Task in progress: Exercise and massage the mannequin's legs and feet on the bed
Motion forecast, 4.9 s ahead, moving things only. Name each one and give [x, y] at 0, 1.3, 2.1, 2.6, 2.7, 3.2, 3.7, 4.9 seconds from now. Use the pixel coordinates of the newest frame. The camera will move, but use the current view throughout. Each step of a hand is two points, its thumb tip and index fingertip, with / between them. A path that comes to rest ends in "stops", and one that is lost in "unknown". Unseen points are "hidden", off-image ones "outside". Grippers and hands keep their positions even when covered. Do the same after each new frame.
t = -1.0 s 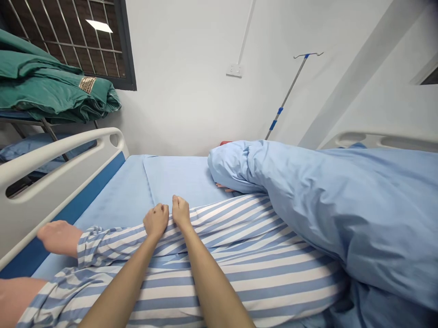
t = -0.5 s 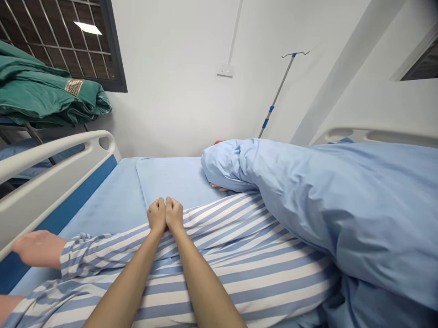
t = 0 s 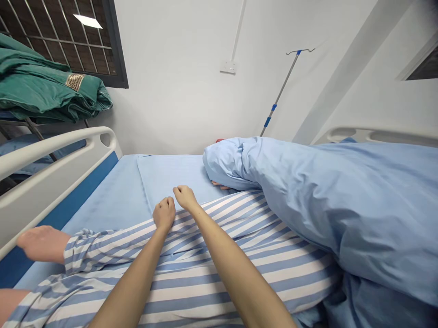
left hand: [168, 199]/[172, 206] [187, 196]/[188, 203] [197, 187]/[200, 193] [201, 193]/[204, 199] [203, 194]/[206, 201] [209, 196]/[209, 203] [217, 188]/[220, 195] [227, 180]/[230, 186]
right hand: [174, 191]/[175, 200] [189, 187]/[192, 196] [203, 186]/[204, 196] [204, 187]/[207, 194] [206, 186]/[210, 194] [215, 186]/[219, 195] [222, 182]/[224, 191] [232, 180]/[231, 188]

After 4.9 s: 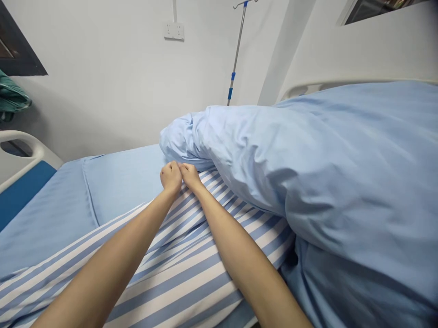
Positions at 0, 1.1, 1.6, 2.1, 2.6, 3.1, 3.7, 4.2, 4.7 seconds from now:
left hand: [174, 165]/[181, 171] [184, 175]/[189, 181] outside outside outside outside outside outside outside
right hand: [180, 163]/[182, 173] [198, 160]/[199, 169] [194, 164]/[195, 169] [78, 279]/[90, 292] outside outside outside outside outside

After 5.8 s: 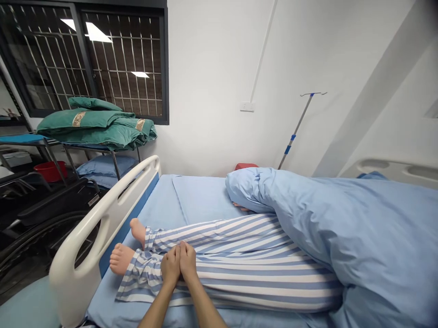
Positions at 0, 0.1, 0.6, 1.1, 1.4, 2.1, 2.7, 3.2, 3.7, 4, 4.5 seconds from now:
left hand: [178, 246]/[181, 250] [177, 248]/[179, 249] [179, 248]/[181, 250] [180, 253]/[180, 249] [189, 235]/[192, 245] [190, 247]/[190, 249] [196, 251]/[195, 256] [204, 240]/[206, 246] [203, 250]/[202, 246] [206, 250]/[206, 249] [210, 252]/[209, 254]
right hand: [182, 241]/[180, 253] [182, 241]/[180, 253] [185, 237]/[183, 249] [189, 244]/[185, 255] [194, 239]/[189, 251] [197, 240]/[194, 253] [208, 243]/[204, 255] [211, 242]/[207, 253] [209, 244]/[210, 254] [213, 242]/[217, 252] [219, 246]/[220, 258]

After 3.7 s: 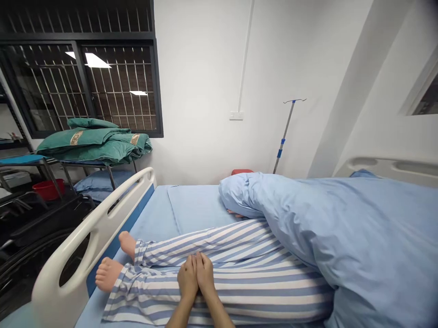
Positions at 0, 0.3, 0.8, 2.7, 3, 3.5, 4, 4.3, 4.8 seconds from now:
left hand: [192, 261]/[192, 257] [195, 260]/[195, 260] [199, 262]/[199, 265] [216, 253]/[217, 259] [221, 256]/[223, 260] [220, 259]/[220, 259] [225, 263]/[223, 263] [228, 265]/[227, 268] [235, 263]/[236, 267]
right hand: [197, 253]/[198, 264] [200, 251]/[205, 261] [207, 255]/[209, 268] [224, 257]/[219, 267] [228, 256]/[224, 268] [226, 254]/[224, 265] [233, 260]/[230, 269] [236, 258]/[233, 269] [242, 257]/[240, 268]

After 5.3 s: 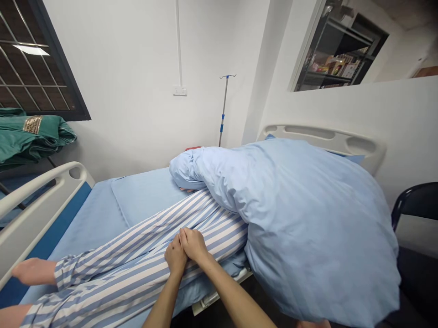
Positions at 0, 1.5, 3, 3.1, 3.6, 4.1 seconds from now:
right hand: [182, 228]/[182, 238] [194, 222]/[193, 233] [204, 217]/[205, 227] stops

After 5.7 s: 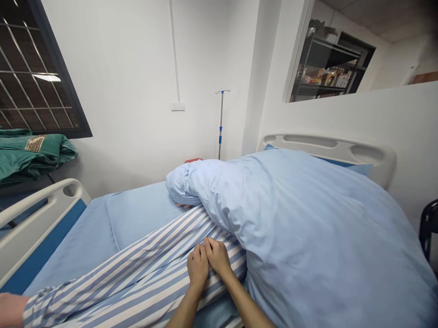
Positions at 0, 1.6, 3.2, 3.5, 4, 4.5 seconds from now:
left hand: [202, 250]/[205, 248] [210, 245]/[214, 251] [69, 319]/[73, 326] [63, 322]/outside [59, 326]/[69, 323] [53, 300]/[55, 317]
right hand: [206, 239]/[205, 249] [216, 232]/[215, 244] [171, 255]/[177, 262] [86, 300]/[91, 318] [58, 312]/outside [63, 305]/[60, 326]

